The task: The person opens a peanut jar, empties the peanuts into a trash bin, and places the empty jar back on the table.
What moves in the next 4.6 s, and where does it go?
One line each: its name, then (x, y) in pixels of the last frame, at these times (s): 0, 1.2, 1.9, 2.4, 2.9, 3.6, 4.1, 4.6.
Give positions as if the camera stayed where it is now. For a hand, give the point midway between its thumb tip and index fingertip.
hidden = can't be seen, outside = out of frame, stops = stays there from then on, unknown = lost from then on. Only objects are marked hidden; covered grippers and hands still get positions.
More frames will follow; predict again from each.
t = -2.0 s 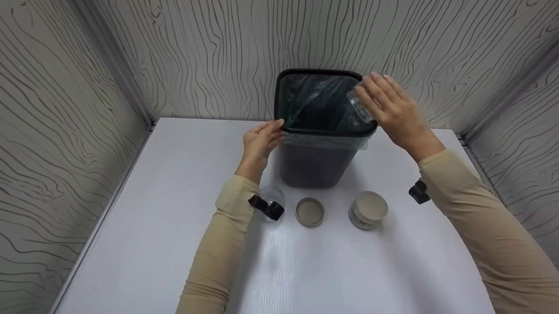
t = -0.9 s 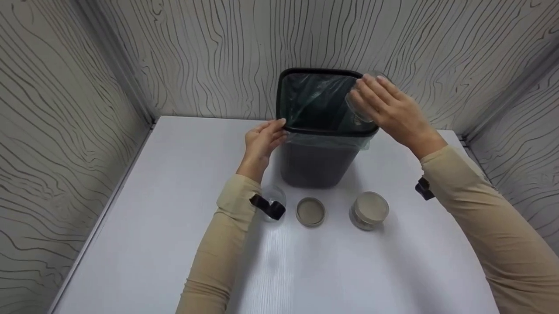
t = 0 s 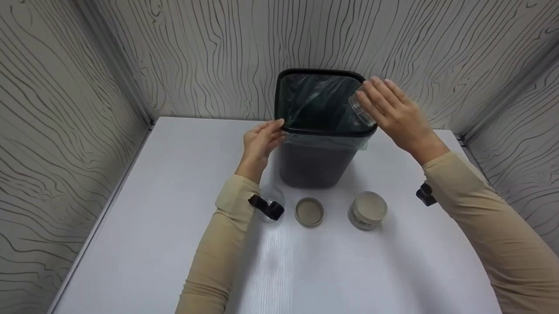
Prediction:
clear open jar: (363, 108) (379, 109) (386, 117) (389, 124) (389, 138) (384, 160) (375, 176) (366, 189)
right hand: (375, 106) (394, 107) (398, 123) (399, 130) (399, 144) (392, 168) (381, 183) (372, 194)

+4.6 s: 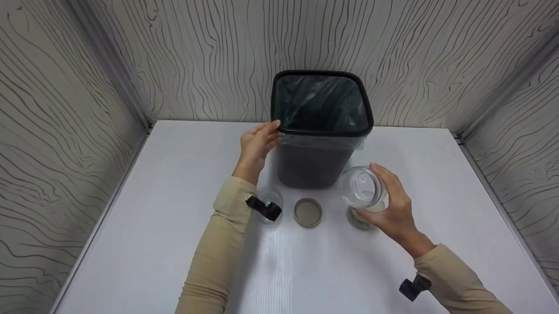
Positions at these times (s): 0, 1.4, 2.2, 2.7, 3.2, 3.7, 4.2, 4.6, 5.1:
clear open jar: (363, 188) (340, 212) (329, 223) (322, 231) (317, 235) (313, 240) stops
right hand: (369, 193) (345, 218) (333, 230) (325, 238) (321, 242) (317, 247) stops

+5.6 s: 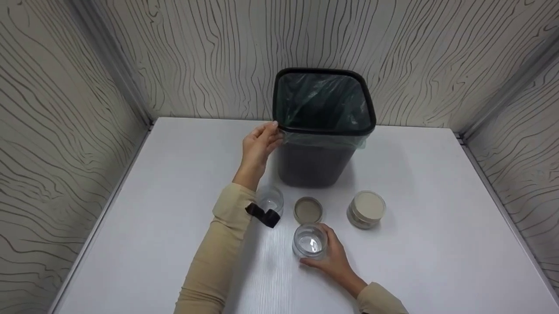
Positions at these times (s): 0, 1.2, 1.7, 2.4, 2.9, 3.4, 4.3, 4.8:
left hand: (283, 133) (285, 165) (290, 179) (294, 190) stops
right hand: (317, 249) (329, 238) (339, 235) (357, 235) (368, 236) (374, 231) (374, 220) (373, 217)

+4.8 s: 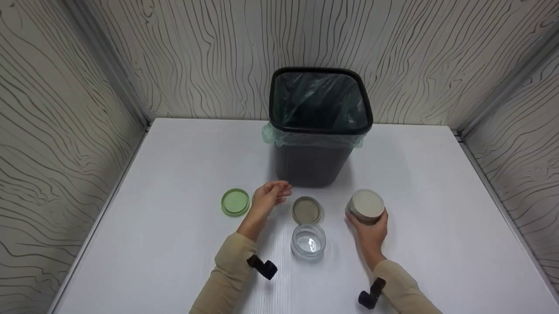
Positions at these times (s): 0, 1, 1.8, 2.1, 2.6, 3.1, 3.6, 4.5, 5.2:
jar with beige lid: (366, 208) (364, 205) (352, 202) (351, 201) (343, 201) (335, 202) (326, 203) (318, 208) (316, 208)
left hand: (291, 191) (292, 193) (296, 195) (299, 196) (305, 199) (312, 203) (320, 209) (324, 214) (324, 215)
right hand: (371, 216) (370, 214) (357, 211) (356, 209) (348, 208) (341, 211) (332, 211) (322, 215) (321, 216)

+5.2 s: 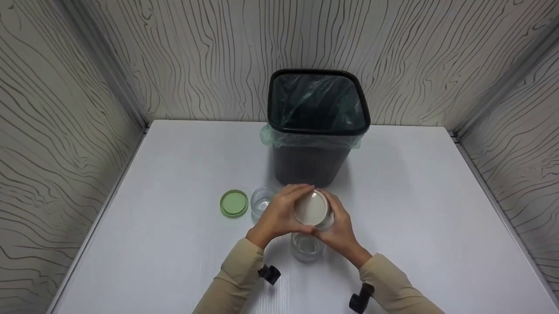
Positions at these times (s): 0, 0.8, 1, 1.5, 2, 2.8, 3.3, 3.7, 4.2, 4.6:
left hand: (322, 216) (321, 207) (321, 204) (318, 204) (318, 206) (319, 210) stops

